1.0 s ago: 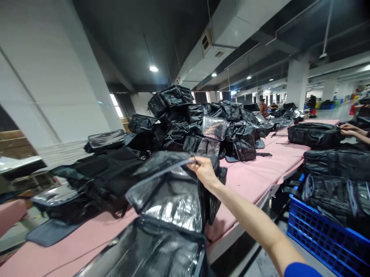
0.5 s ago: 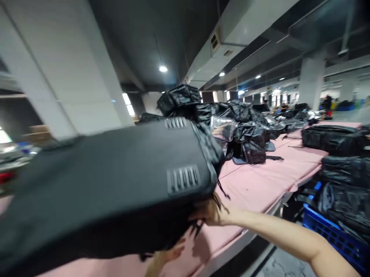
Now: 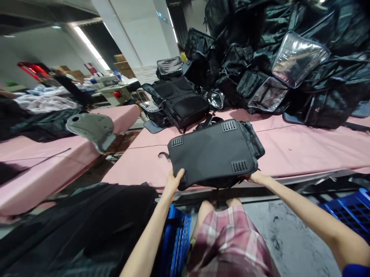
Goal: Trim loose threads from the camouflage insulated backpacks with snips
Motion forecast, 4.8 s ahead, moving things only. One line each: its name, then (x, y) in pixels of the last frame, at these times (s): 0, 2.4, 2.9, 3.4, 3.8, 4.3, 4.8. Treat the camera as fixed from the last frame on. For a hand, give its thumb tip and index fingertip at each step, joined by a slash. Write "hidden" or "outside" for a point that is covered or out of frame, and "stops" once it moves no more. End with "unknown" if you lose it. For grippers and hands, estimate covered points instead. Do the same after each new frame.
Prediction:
camouflage insulated backpack with black base: (214, 152) (228, 161) (222, 159) (222, 161) (221, 160) (221, 163) (220, 165)
small thread snips: hidden (234, 161) (195, 162) (190, 165) (193, 165) (194, 167) (198, 191)
left hand: (180, 167)/(180, 166) (191, 165)/(191, 165) (189, 161)/(188, 167) (187, 163)/(187, 165) (185, 189)/(188, 183) (190, 193)/(191, 196) (188, 190)/(191, 193)
right hand: (244, 178)/(239, 178) (230, 161)/(231, 157) (196, 163)/(199, 159) (192, 162)/(195, 164) (196, 164)/(198, 162) (197, 168)/(197, 166) (200, 191)/(202, 188)

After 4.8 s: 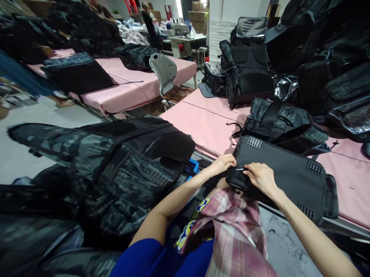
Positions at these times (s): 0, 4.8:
camouflage insulated backpack with black base: (280, 160) (269, 138)
small thread snips: (242, 169) (251, 174)
left hand: (234, 163)/(235, 167) (196, 156)/(195, 146)
right hand: (245, 170)/(245, 169) (253, 177)/(248, 169)

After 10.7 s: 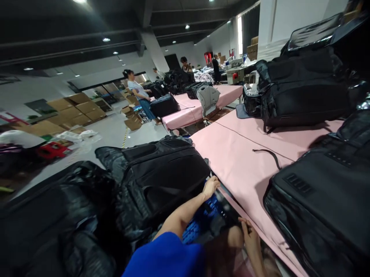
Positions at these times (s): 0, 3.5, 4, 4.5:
camouflage insulated backpack with black base: (327, 200) (327, 200) (327, 200) outside

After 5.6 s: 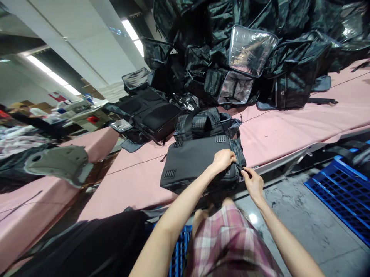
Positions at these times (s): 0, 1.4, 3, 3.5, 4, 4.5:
camouflage insulated backpack with black base: (202, 154) (205, 155) (183, 179) (189, 190) (189, 183) (156, 207)
small thread snips: (245, 172) (244, 172) (240, 164) (248, 177) hidden hidden
left hand: (235, 159)/(234, 161) (185, 149)/(185, 146) (143, 200)/(153, 193) (150, 207)/(152, 199) outside (140, 187)/(152, 191)
right hand: (243, 171)/(243, 169) (244, 172)/(242, 170) (233, 169)/(239, 161) (238, 176)/(244, 175) unknown

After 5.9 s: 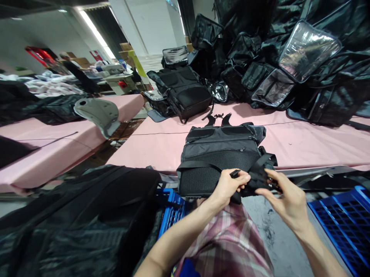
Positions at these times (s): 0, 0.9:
left hand: (253, 178)/(249, 181) (259, 175)/(256, 178)
right hand: (265, 186)/(263, 175) (276, 184)/(278, 179)

